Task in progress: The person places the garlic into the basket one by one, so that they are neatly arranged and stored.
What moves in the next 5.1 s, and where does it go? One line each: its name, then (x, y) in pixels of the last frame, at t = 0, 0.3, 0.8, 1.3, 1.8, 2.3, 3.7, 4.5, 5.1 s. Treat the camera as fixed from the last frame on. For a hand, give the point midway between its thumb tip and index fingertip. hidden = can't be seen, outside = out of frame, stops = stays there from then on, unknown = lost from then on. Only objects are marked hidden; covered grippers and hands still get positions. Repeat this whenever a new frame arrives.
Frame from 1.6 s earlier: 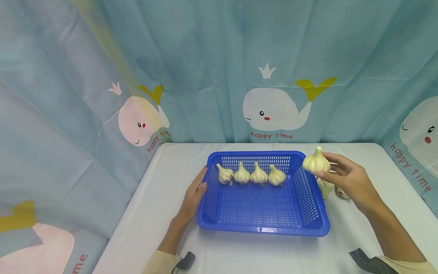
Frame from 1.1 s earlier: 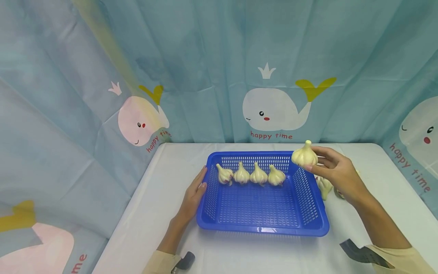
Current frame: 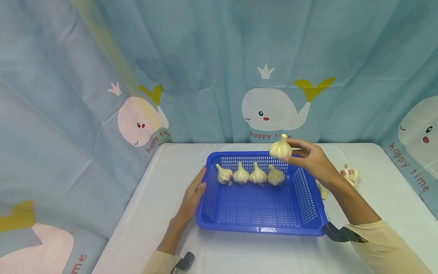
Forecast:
white garlic bulb: (281, 149) (274, 150) (265, 155) (257, 161) (248, 166) (242, 172) (228, 187) (227, 190) (227, 192)
right hand: (280, 149) (274, 151) (264, 155) (256, 161) (247, 167) (240, 171) (227, 187) (226, 191) (225, 191)

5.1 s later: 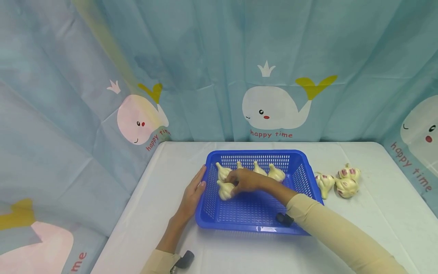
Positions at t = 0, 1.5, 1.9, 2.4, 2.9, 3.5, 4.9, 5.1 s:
right hand: (225, 190) (243, 170) (263, 165) (295, 161) (314, 164) (325, 167) (320, 180) (319, 181)

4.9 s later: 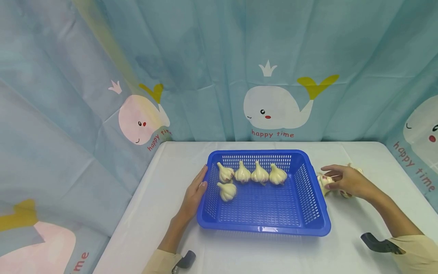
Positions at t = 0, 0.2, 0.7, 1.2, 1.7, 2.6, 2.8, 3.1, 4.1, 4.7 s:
white garlic bulb: (326, 183) (326, 182) (326, 180) (335, 173) (342, 168) (333, 160) (329, 160) (323, 158) (301, 150) (289, 147)
right hand: (322, 180) (321, 181) (321, 181) (332, 172) (339, 165) (330, 158) (328, 157) (322, 156) (301, 146) (289, 144)

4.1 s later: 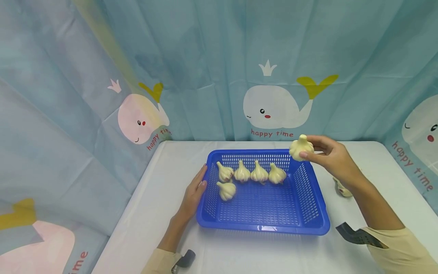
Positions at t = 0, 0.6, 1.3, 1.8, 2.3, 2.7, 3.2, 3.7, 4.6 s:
white garlic bulb: (301, 149) (290, 147) (277, 148) (269, 153) (263, 159) (258, 164) (254, 171) (249, 175) (245, 183)
right hand: (300, 146) (288, 144) (275, 146) (266, 151) (259, 157) (255, 162) (251, 168) (247, 174) (243, 182)

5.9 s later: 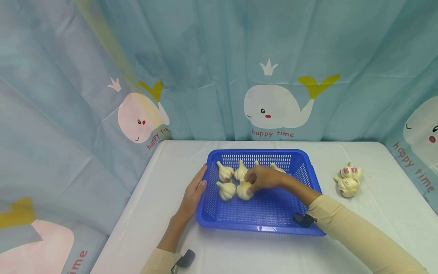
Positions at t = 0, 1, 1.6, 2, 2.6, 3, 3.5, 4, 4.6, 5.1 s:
right hand: (242, 189) (242, 189) (246, 177) (257, 167) (283, 164) (303, 164) (324, 168) (345, 172) (356, 178) (357, 181)

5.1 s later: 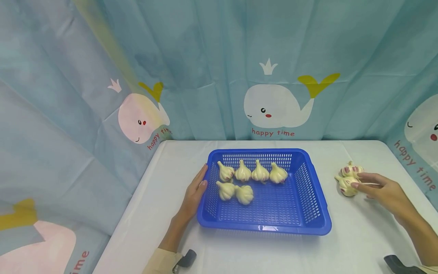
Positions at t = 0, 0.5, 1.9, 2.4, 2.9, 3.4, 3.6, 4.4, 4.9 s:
white garlic bulb: (349, 186) (349, 186) (351, 185) (346, 181) (340, 173) (336, 166) (334, 163) (322, 153) (314, 150)
right hand: (358, 180) (355, 181) (352, 184) (348, 181) (341, 174) (338, 167) (337, 164) (323, 154) (316, 150)

